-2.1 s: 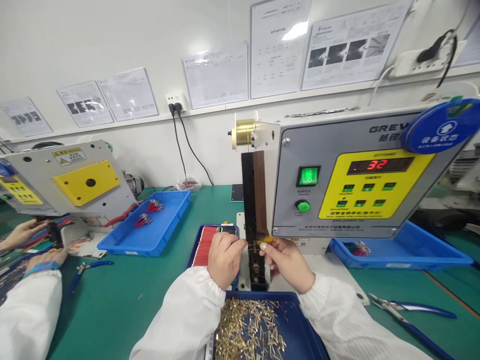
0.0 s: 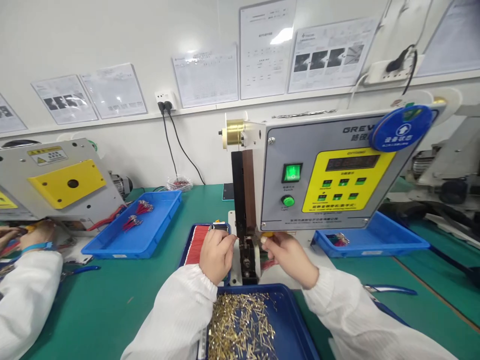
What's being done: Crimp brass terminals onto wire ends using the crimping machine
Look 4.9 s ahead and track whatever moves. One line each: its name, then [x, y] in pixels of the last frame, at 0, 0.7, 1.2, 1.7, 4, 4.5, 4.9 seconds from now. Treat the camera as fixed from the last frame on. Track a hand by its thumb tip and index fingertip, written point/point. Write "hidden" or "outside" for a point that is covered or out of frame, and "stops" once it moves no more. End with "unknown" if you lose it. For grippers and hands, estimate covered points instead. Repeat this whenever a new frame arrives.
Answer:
left hand: [231, 242]/[236, 239] [215, 226]/[220, 221] [224, 225]/[225, 226] [223, 226]/[223, 223] [206, 241]/[212, 242] [219, 246]/[222, 253] [219, 248]/[222, 254]
right hand: [264, 237]/[267, 247] [283, 246]/[284, 253] [275, 255]/[277, 266] [272, 268]/[272, 279] unknown

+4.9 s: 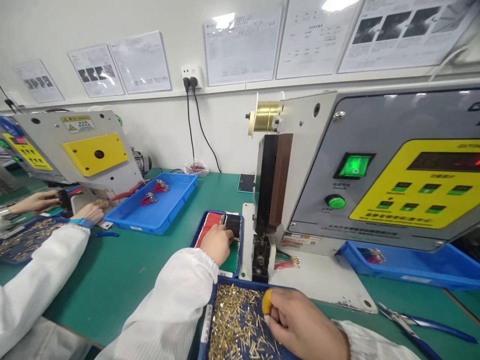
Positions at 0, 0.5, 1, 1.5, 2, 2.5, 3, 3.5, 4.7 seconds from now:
brass terminal: hidden hidden hidden hidden [257, 284] [266, 246] [267, 237] stops
left hand: [230, 237]/[232, 243] [230, 235]/[231, 238] [228, 229]/[231, 234] [228, 229]/[231, 234] [228, 230]/[231, 235] [229, 229]/[230, 235] [238, 226]/[241, 229] [246, 233]/[253, 234] [247, 234]/[254, 233]
right hand: [273, 313]/[280, 322] [272, 305]/[276, 320] [266, 304]/[270, 317] [276, 301]/[272, 316] [261, 281]/[260, 288] [268, 249]/[272, 250] [269, 238]/[274, 244] stops

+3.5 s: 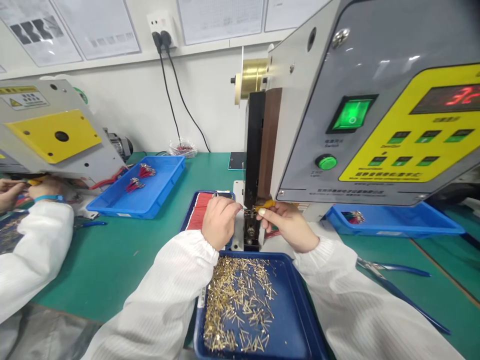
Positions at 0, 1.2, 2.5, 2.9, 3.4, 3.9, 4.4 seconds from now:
left hand: [235, 208]/[242, 208] [235, 209]/[242, 208] [235, 209]/[242, 208] [236, 210]/[241, 209] [237, 210]/[241, 210] [229, 206]/[236, 202] [217, 213]/[219, 220]

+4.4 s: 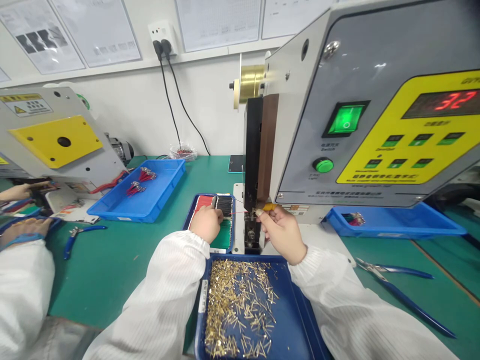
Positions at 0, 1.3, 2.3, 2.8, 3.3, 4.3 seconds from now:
blue-handled pliers: [391, 280] [391, 280] [391, 280] [401, 284] [409, 287] [287, 232]
short black wire: [223, 215] [241, 210] [243, 212] [251, 224] [253, 230] [254, 225]
left hand: [218, 216]/[220, 223] [232, 212]/[241, 211] [237, 218]/[243, 214] [248, 226]/[252, 224] [250, 233]/[256, 232] [248, 228]/[254, 235]
right hand: [258, 210]/[263, 219] [258, 210]/[262, 219] [297, 219]/[296, 222] [338, 240]/[347, 252] [398, 285]/[414, 296] [277, 236]/[272, 232]

